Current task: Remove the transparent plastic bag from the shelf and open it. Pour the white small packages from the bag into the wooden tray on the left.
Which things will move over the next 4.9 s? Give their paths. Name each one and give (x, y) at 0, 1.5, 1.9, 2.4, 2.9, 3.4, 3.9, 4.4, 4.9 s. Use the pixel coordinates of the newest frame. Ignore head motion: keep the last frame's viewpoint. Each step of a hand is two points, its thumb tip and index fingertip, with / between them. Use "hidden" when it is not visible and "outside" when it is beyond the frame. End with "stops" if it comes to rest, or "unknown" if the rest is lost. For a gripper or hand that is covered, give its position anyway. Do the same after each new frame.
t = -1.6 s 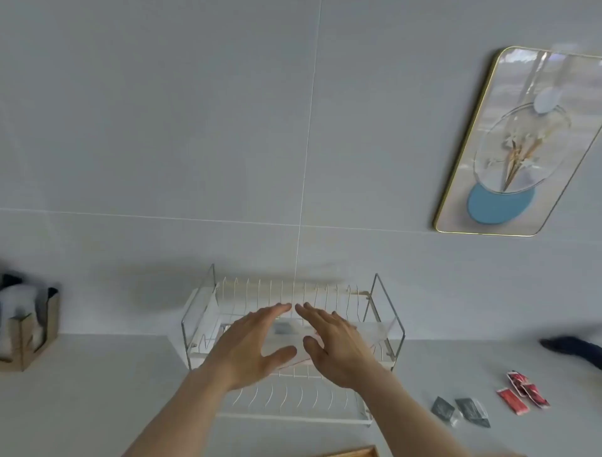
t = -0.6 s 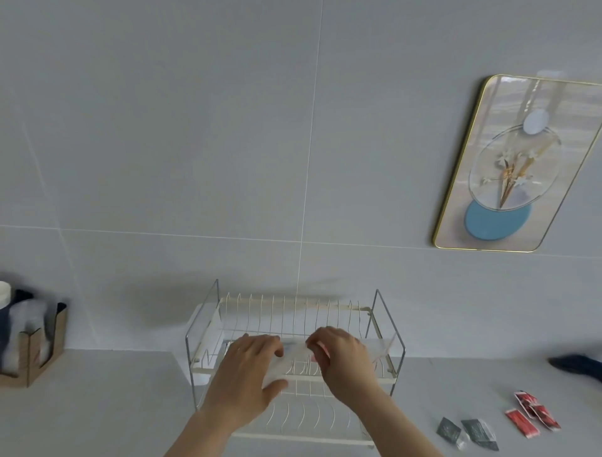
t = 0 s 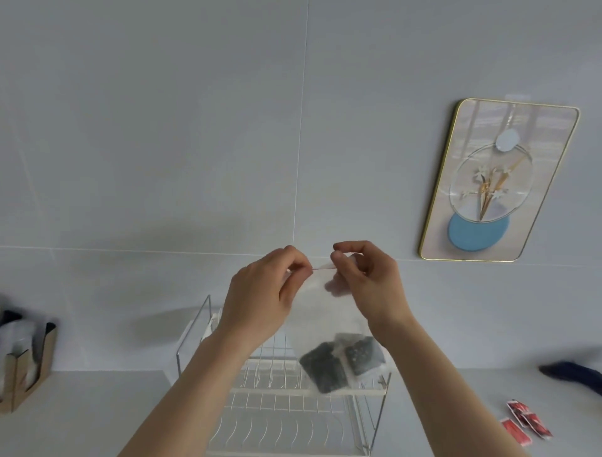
transparent zip bag: (329, 330) outside outside outside outside outside outside outside outside
bunch of white and gray packets: (340, 363) hidden hidden outside outside outside outside outside outside
left hand: (307, 267)/(306, 269) outside outside outside/(286, 448) outside outside outside/(258, 441) outside outside
right hand: (338, 254)/(336, 251) outside outside outside (381, 398)/(368, 421) outside outside outside outside

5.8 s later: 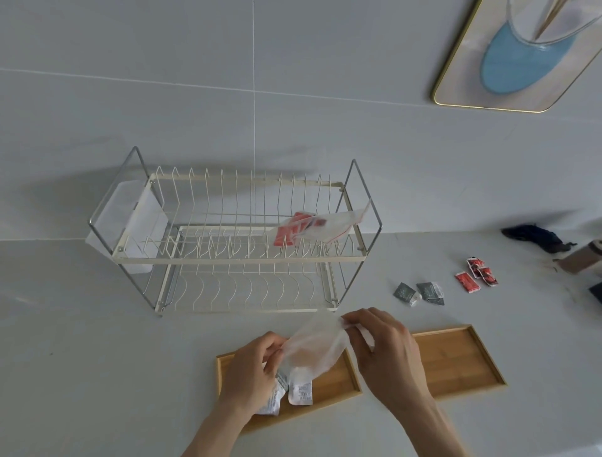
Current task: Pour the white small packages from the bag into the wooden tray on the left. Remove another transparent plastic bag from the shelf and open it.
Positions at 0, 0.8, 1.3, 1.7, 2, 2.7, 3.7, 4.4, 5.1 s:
transparent zip bag: (312, 351) (264, 359) (155, 388) (132, 378) stops
transparent zip bag: (322, 227) (322, 227) (322, 227) (322, 227) (322, 227) (331, 226) (349, 189) (327, 366) (309, 358)
bunch of red packets: (295, 229) (295, 229) (295, 229) (295, 229) (295, 229) hidden (324, 220) hidden hidden
left hand: (285, 350)/(291, 352) (215, 378)/(215, 367) (77, 440)/(69, 412) (72, 456)/(10, 429) (105, 407)/(68, 374) (335, 249)/(329, 219) (358, 112)/(370, 152) (353, 371)/(333, 355) (322, 348)/(321, 351)
right hand: (349, 327)/(344, 324) (309, 342)/(311, 338) (184, 375)/(197, 357) (147, 393)/(174, 342) (188, 369)/(195, 323) (360, 241)/(354, 243) (381, 145)/(350, 156) (331, 345)/(330, 355) (315, 336)/(311, 340)

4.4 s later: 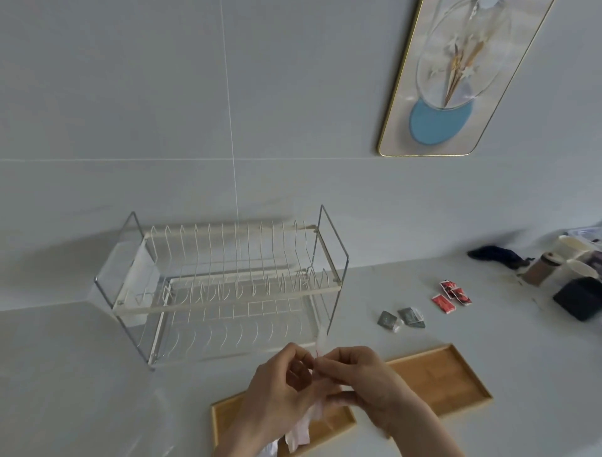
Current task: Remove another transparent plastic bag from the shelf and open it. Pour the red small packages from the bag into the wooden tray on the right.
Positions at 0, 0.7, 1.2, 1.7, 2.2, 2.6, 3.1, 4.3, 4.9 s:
transparent zip bag: (315, 391) (299, 388) (292, 393) (286, 382) (328, 372) (350, 333) (392, 329) (455, 363) (445, 346)
bunch of red packets: hidden hidden hidden (288, 387) (321, 381) (357, 380) (411, 363) (452, 372) (443, 369)
left hand: (334, 385)/(316, 374) (308, 371)/(306, 374) (295, 368)/(294, 374) (249, 351)/(248, 360) (302, 392)/(301, 320) (363, 368)/(345, 353) (420, 349)/(401, 344) (452, 334)/(451, 333) (452, 349)/(441, 338)
right hand: (314, 366)/(315, 375) (301, 362)/(298, 367) (301, 367)/(297, 372) (326, 366)/(322, 374) (355, 330)/(343, 342) (413, 294)/(386, 308) (417, 365)/(404, 356) (475, 335)/(472, 335) (470, 347)/(478, 353)

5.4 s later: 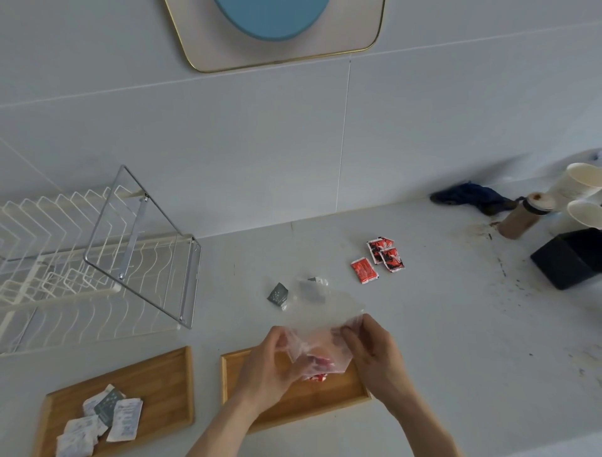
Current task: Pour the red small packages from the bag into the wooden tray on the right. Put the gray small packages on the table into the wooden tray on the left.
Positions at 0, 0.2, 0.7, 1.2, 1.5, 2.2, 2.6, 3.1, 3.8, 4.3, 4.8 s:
transparent zip bag: (318, 330) (322, 323) (325, 320) (240, 366) (158, 389) outside outside outside stops
left hand: (314, 356)/(297, 339) (309, 346)/(295, 329) (291, 338)/(280, 328) (192, 343)/(185, 333) (121, 371)/(115, 364) outside outside outside outside/(2, 395) (189, 357)/(199, 322) (280, 290)/(291, 268)
right hand: (341, 332)/(348, 343) (348, 326)/(347, 333) (356, 327)/(346, 329) (283, 326)/(281, 324) (206, 342)/(202, 343) outside/(0, 374) outside outside (40, 406)/(51, 370) (244, 344)/(256, 315) (318, 283)/(320, 268)

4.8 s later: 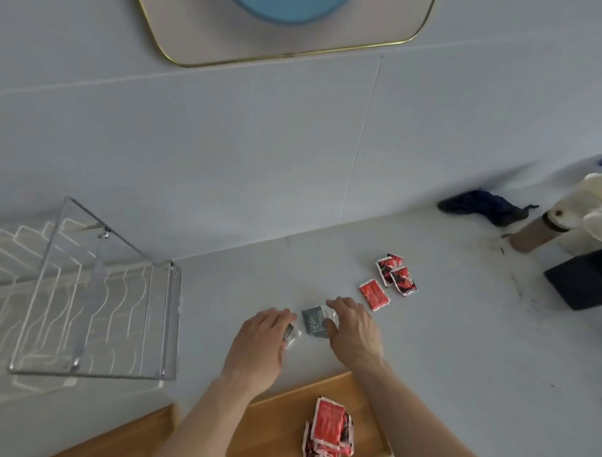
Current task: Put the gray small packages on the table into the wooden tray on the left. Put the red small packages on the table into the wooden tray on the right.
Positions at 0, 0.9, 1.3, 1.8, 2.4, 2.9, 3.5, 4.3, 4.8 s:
small gray packet: (291, 334) (255, 358) (167, 427) outside outside hidden hidden hidden hidden
small gray packets: (319, 320) (303, 346) (223, 407) outside outside hidden hidden hidden hidden
small red packet: (374, 295) (374, 295) (374, 295) (374, 295) (374, 295) (374, 295) (374, 295) (373, 319) (358, 301)
left hand: (285, 334)/(296, 305) (255, 364)/(253, 356) (141, 446)/(138, 435) outside outside outside/(99, 427) (332, 368)/(329, 331) (371, 318)/(382, 293) (358, 291)/(356, 288)
right hand: (328, 318)/(327, 298) (308, 346)/(305, 335) (223, 420)/(214, 406) outside outside outside/(177, 411) (387, 347)/(388, 321) (404, 285)/(406, 276) (390, 272)/(393, 269)

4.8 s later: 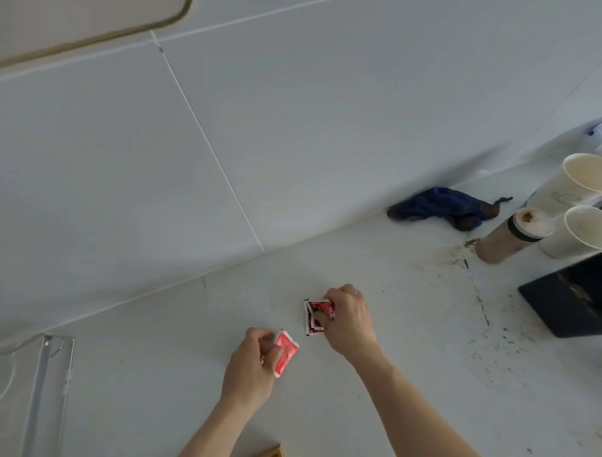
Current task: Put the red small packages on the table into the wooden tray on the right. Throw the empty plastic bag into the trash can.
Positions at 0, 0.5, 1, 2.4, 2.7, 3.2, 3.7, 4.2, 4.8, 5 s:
small red packet: (284, 352) (281, 334) (216, 415) outside outside outside outside hidden hidden hidden
small bunch of red and black packets: (320, 316) (315, 334) (284, 396) outside outside outside outside hidden hidden hidden
left hand: (278, 345)/(274, 341) (285, 335)/(284, 333) (219, 418)/(197, 400) outside outside outside outside outside outside outside
right hand: (321, 311)/(325, 307) (304, 333)/(311, 338) (267, 405)/(281, 375) outside outside outside outside outside outside outside

